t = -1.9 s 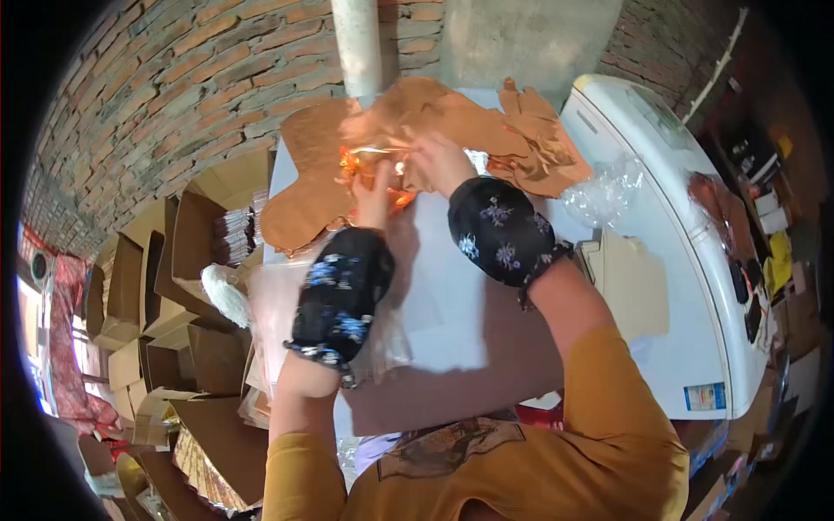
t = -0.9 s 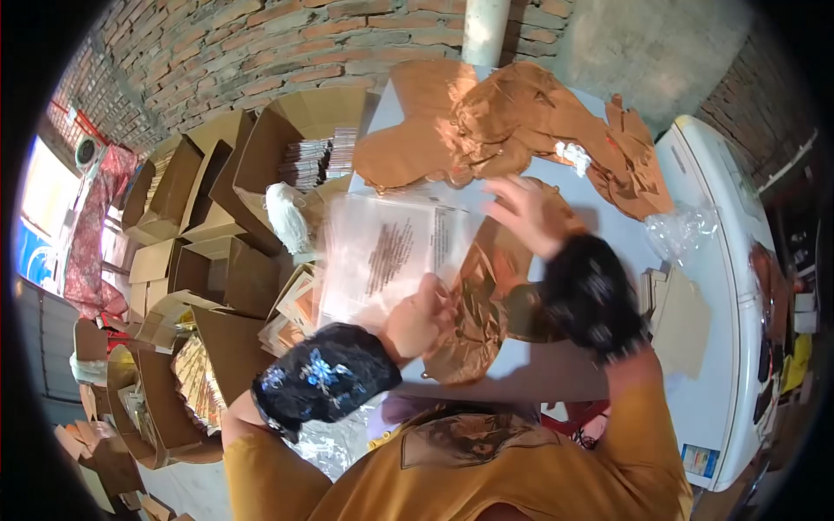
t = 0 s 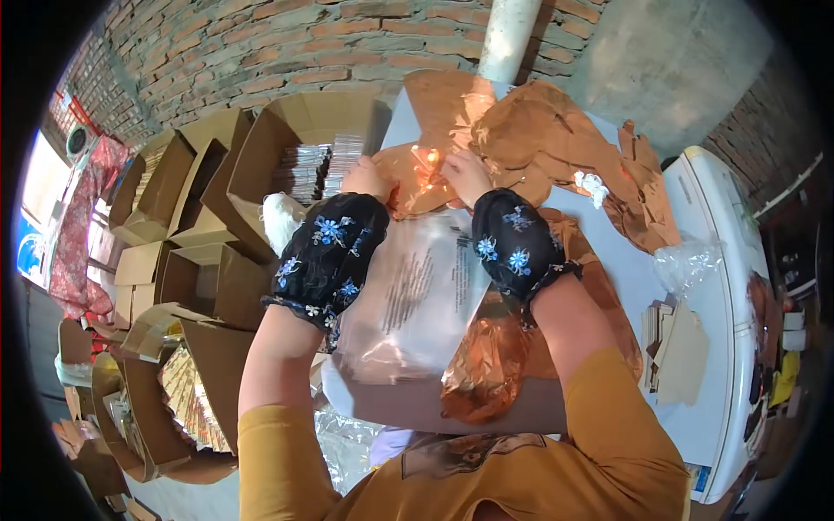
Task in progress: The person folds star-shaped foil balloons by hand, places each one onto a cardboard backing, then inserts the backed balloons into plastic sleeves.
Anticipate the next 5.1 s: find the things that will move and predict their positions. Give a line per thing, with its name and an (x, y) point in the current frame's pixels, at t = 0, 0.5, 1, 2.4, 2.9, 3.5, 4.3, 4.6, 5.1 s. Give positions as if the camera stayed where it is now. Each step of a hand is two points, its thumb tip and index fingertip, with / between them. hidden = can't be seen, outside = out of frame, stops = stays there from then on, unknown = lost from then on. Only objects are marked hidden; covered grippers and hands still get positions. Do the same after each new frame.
copper foil balloon: (420, 167) (424, 168) (423, 169) (535, 356) (534, 344) (528, 337) stops
left hand: (391, 176)/(368, 172) (404, 157)/(395, 163) (400, 136)/(403, 150) (559, 253)/(563, 252) (536, 223)/(532, 217) (528, 202)/(510, 183) (522, 217)/(509, 182) (520, 219)/(509, 183) (522, 218)/(521, 187)
right hand: (441, 168)/(444, 170) (439, 170)/(442, 166) (421, 198)/(432, 151) (539, 423)/(545, 402) (523, 432)/(530, 409) (522, 422)/(529, 395) stops

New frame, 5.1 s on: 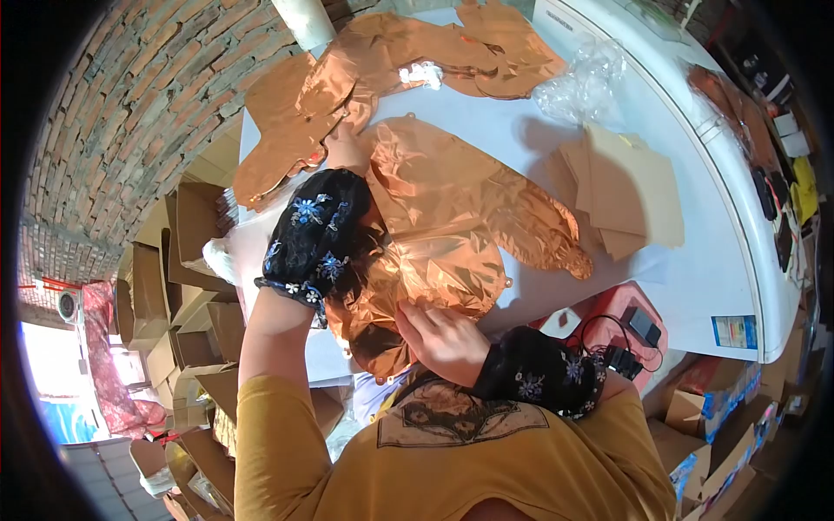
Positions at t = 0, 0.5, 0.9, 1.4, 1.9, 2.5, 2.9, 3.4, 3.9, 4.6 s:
left hand: (363, 144)/(348, 120) (361, 144)/(350, 122) (359, 147)/(353, 122) (362, 146)/(358, 120) (370, 137)/(363, 121) (363, 172)/(363, 154) (383, 211)/(392, 185) (370, 235)/(374, 200) (322, 264)/(324, 236) (311, 276)/(316, 250)
right hand: (415, 338)/(406, 312) (418, 337)/(406, 312) (410, 338)/(400, 310) (405, 333)/(397, 307) (404, 336)/(396, 310) (407, 347)/(395, 309) (393, 366)/(394, 318) (482, 91)/(478, 77) (512, 70)/(516, 72) (525, 109)/(527, 88)

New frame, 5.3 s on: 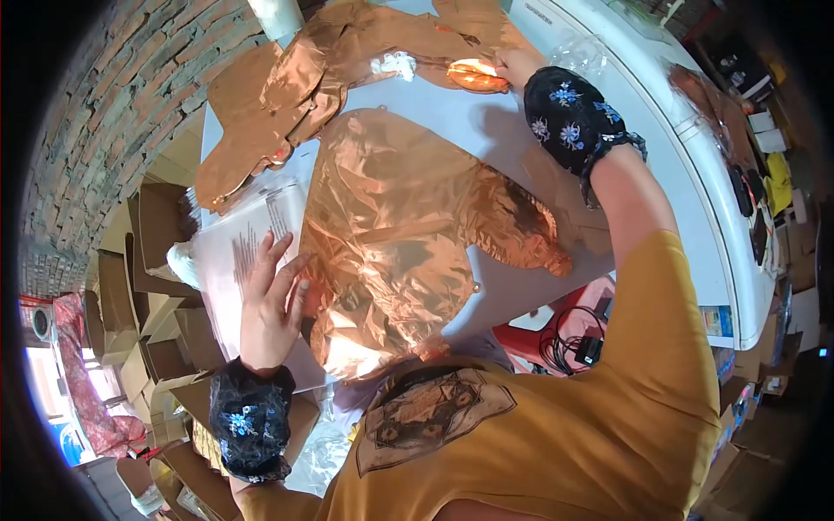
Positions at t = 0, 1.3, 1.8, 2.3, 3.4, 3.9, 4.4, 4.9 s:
copper foil balloon: (476, 59) (503, 26) (455, 27) (469, 221) hidden hidden (717, 165) (391, 249)
left hand: (297, 283)/(303, 258) (327, 263)/(336, 238) (357, 82)/(422, 107) (389, 83)/(431, 95) unknown
right hand: (493, 68)/(499, 65) outside outside (477, 350)/(463, 345) unknown

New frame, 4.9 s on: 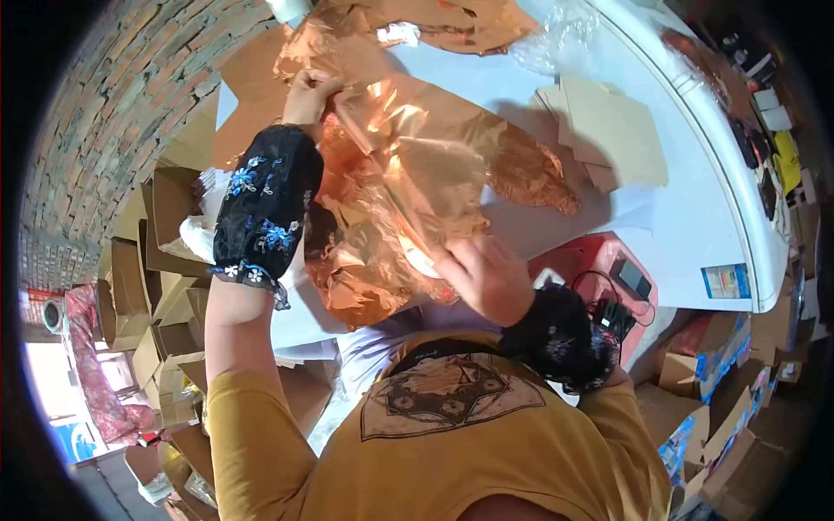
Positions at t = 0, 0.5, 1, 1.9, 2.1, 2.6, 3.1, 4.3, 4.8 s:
copper foil balloon: (397, 176) (380, 176) (379, 174) (393, 203) (393, 204) (391, 200) (396, 201) (392, 200) (392, 190)
left hand: (335, 76)/(329, 73) (327, 100)/(330, 70) (323, 96)/(312, 61) (338, 109)/(351, 82) (343, 111)/(355, 83) (344, 107)/(354, 88) (348, 96)/(355, 85) (333, 108)/(344, 95) (348, 128)/(354, 100)
right hand: (452, 271)/(440, 248) (428, 292)/(407, 266) (433, 294)/(413, 273) (407, 319)/(395, 297) (408, 318)/(395, 297) (404, 317)/(395, 296) (402, 319)/(393, 298) (393, 323)/(384, 301) (435, 304)/(429, 283)

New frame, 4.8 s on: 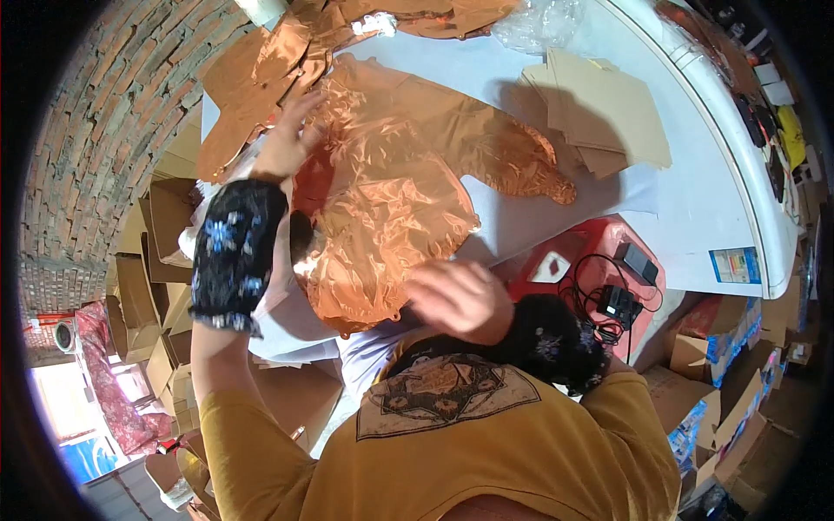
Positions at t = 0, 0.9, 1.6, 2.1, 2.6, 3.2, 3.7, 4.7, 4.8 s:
copper foil balloon: (380, 195) (380, 195) (380, 195) (380, 195) (380, 195) (380, 195) (377, 189) (362, 204) (362, 204)
right hand: (423, 306)/(414, 286) (479, 269)/(478, 252) (436, 212)/(427, 181) (395, 154)/(391, 117) (376, 154)/(363, 123) stops

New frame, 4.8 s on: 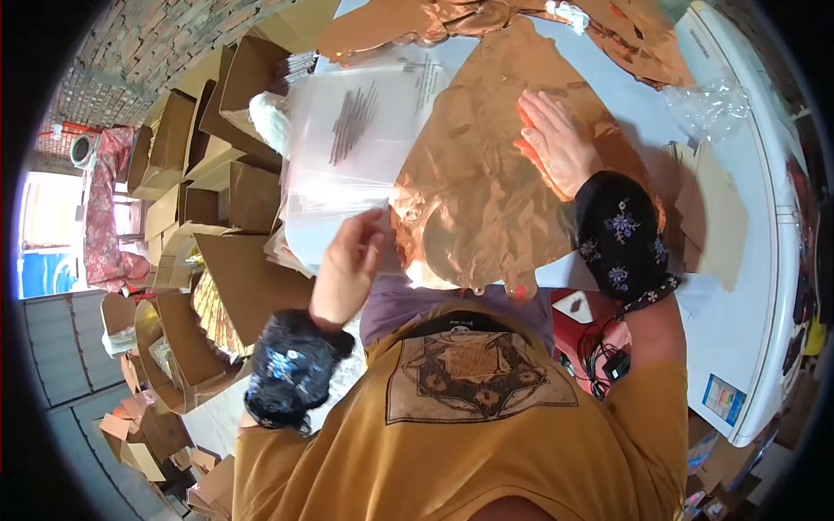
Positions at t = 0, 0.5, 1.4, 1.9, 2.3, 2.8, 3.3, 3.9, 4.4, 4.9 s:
copper foil balloon: (485, 169) (485, 174) (482, 165) (496, 154) (497, 154) (492, 157) (493, 151) stops
left hand: (377, 237)/(376, 213) (416, 283)/(424, 284) (512, 284)/(506, 275) (545, 270)/(548, 248) (495, 250)/(521, 219) (496, 254)/(523, 228) (511, 248)/(520, 234) (520, 248)/(529, 233) (524, 246)/(540, 222) (527, 249)/(546, 220)

